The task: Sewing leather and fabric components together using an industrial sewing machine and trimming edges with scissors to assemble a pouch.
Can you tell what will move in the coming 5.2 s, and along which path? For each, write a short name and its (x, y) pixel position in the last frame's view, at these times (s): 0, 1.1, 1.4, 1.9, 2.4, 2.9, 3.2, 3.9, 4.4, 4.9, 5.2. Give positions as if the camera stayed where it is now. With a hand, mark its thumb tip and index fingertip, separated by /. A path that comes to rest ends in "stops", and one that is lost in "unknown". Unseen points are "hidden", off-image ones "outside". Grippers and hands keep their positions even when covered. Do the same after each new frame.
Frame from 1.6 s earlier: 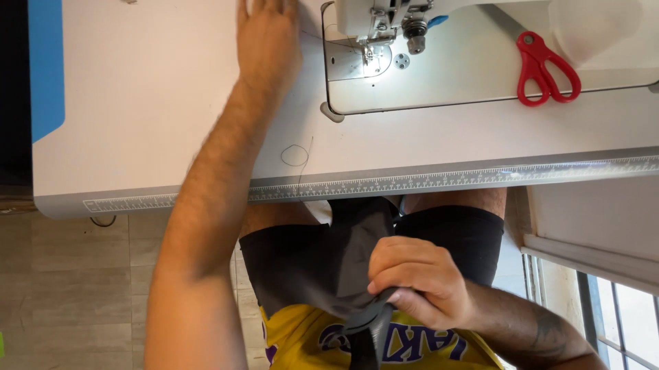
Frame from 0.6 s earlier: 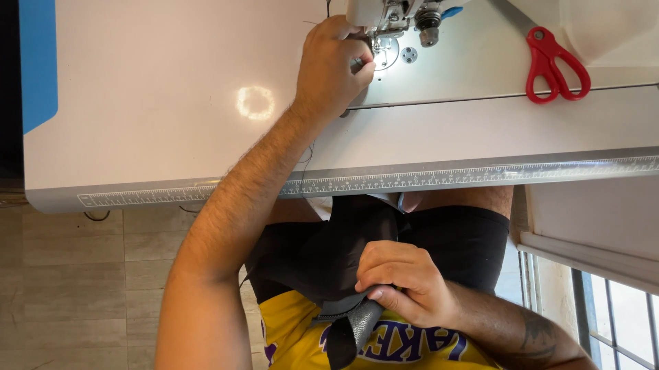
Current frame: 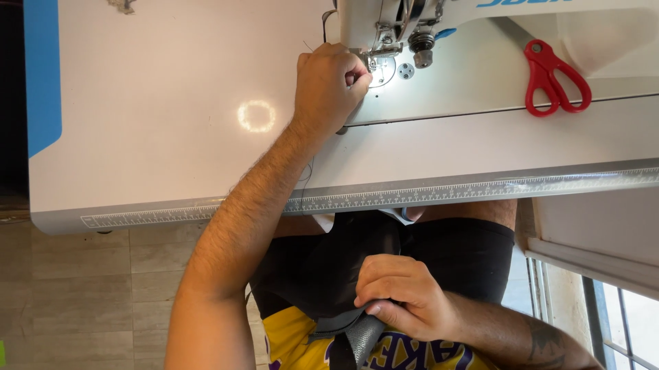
dark leather pouch panel with zipper and silver lining: (338, 277) (344, 291) (355, 246) (311, 272) (302, 280) (301, 277) (234, 339) (335, 195) (333, 176) (335, 166) (335, 165)
left hand: (363, 76)/(361, 87) (338, 228)/(330, 168) (275, 244)/(285, 229) (303, 277)/(269, 259) (314, 263)/(279, 244) (312, 310)/(302, 310) (250, 238)/(200, 241) (372, 122)/(361, 106) (362, 99)/(354, 99) (357, 77)/(353, 72) (357, 75)/(355, 71)
right hand: (369, 308)/(356, 307) (384, 310)/(369, 306) (384, 226)/(379, 225) (337, 243)/(334, 245) (320, 264)/(334, 262) (316, 295)/(322, 275) (271, 339)/(271, 304) (387, 146)/(380, 136) (390, 142)/(381, 118) (396, 130)/(383, 88) (395, 124)/(383, 87)

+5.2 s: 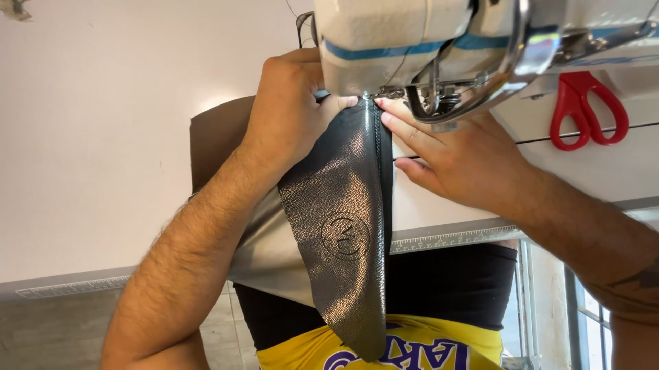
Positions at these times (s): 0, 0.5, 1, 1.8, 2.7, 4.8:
dark leather pouch panel with zipper and silver lining: (329, 214) (328, 212) (326, 236) (319, 232) (315, 215) (316, 214)
left hand: (351, 99)/(349, 96) (357, 98)/(351, 87) (321, 309)/(286, 239) (330, 302)/(286, 263) (270, 211)/(270, 179) (391, 197)/(379, 129)
right hand: (400, 158)/(385, 115) (400, 157)/(383, 113) (400, 298)/(398, 291) (375, 293)/(374, 293) (358, 290)/(359, 295) unknown

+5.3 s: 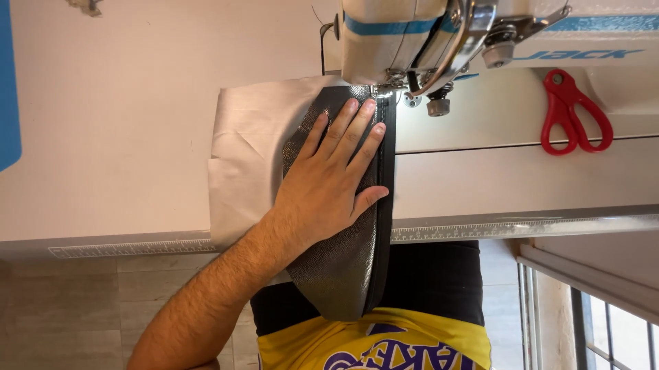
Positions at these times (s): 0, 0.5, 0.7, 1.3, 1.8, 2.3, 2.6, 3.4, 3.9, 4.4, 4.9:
dark leather pouch panel with zipper and silver lining: (319, 195) (318, 205) (318, 208) (318, 202) (318, 201) (317, 203) (318, 203) (319, 204) (319, 196) (319, 192) (317, 180)
left hand: (389, 189)/(381, 125) (386, 194)/(377, 131) (387, 199)/(377, 134) (388, 200)/(378, 138) (388, 200)/(379, 137) (389, 201)/(378, 139) (390, 204)/(379, 142) (392, 204)/(380, 138) (402, 264)/(374, 179) (407, 264)/(375, 171) (407, 254)/(373, 153)

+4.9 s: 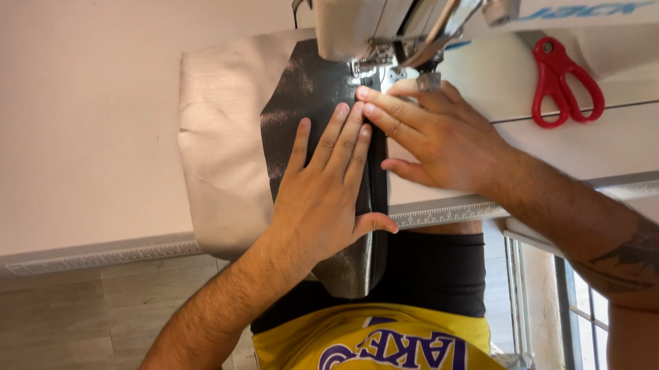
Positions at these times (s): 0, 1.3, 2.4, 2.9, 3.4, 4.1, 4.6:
dark leather pouch panel with zipper and silver lining: (304, 156) (301, 166) (305, 160) (303, 153) (303, 144) (304, 132) (301, 136)
left hand: (403, 228)/(362, 123) (360, 282)/(376, 266) (383, 188)/(375, 130) (369, 185)/(362, 121) (368, 186)/(363, 117) (370, 164)/(362, 96) (369, 158)/(358, 89)
right hand: (383, 162)/(367, 102) (373, 257)/(368, 259) (361, 260)/(359, 260) (364, 259)/(363, 262) (363, 258)/(389, 275) (370, 243)/(400, 262) (388, 256)/(403, 261)

